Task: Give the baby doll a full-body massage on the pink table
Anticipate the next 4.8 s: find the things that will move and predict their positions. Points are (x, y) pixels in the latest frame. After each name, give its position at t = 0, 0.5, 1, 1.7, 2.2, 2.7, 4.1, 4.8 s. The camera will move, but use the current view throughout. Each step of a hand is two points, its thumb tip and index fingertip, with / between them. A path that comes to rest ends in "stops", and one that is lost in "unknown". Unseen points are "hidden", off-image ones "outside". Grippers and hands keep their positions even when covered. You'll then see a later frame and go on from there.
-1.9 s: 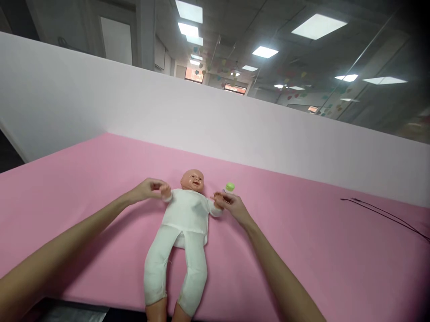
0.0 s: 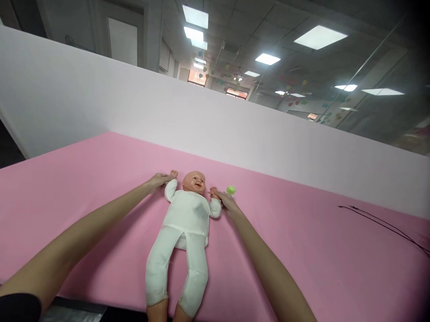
right hand: (212, 190)/(211, 194) (214, 231)/(209, 221) (210, 190)/(210, 193) (216, 199)/(214, 196) (212, 190)/(210, 193) (238, 215)/(244, 227) (213, 192)/(213, 178) (190, 223)/(188, 206)

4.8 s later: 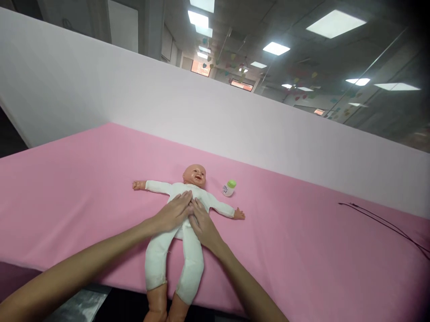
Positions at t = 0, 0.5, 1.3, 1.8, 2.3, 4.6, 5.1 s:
left hand: (194, 208)/(196, 192) (192, 197)/(185, 183) (187, 197)/(180, 185) (195, 206)/(191, 192) (182, 222)/(180, 201) (153, 247)/(157, 240) (152, 242)/(153, 237)
right hand: (190, 215)/(188, 198) (193, 200)/(200, 189) (191, 198)/(198, 188) (187, 207)/(189, 191) (186, 217)/(191, 200) (232, 191)/(230, 200) (232, 188)/(230, 196)

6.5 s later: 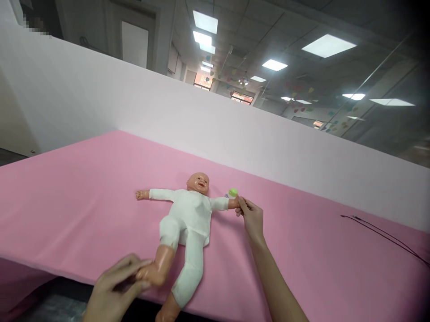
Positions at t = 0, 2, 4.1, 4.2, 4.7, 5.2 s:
left hand: (151, 276)/(154, 263) (168, 253)/(167, 251) (163, 178)/(160, 180) (171, 178)/(167, 181) (185, 196)/(184, 195) (179, 188)/(176, 186)

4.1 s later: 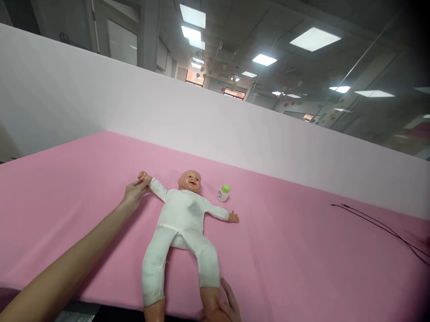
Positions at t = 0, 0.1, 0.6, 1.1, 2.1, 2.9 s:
left hand: (152, 178)/(149, 179) (160, 177)/(157, 180) (175, 195)/(174, 194) (168, 186)/(166, 185) (172, 191)/(170, 191) (166, 186)/(164, 188)

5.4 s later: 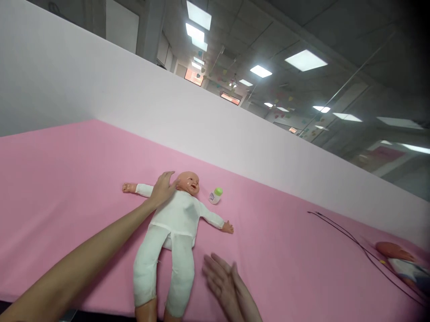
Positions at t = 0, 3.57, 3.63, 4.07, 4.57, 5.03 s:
baby doll with white cloth body: (175, 223) (171, 238) (172, 238) stops
left hand: (178, 179)/(175, 172) (155, 203)/(159, 203) (156, 206)/(159, 203) (179, 218)/(181, 202) (190, 218)/(194, 204) (214, 181)/(216, 188)

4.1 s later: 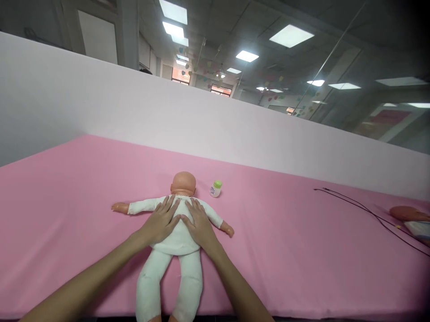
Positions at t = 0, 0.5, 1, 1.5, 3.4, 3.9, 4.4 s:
baby doll with white cloth body: (176, 235) (178, 233) (178, 233) (178, 233) (172, 228) (177, 223) (178, 221)
left hand: (181, 215)/(181, 200) (190, 214)/(193, 200) (212, 175)/(215, 181) (208, 180)/(218, 180) unknown
right hand: (182, 214)/(186, 200) (197, 207)/(194, 201) (220, 187)/(217, 179) (204, 184)/(206, 174) (177, 220)/(180, 205) (182, 208)/(180, 193) unknown

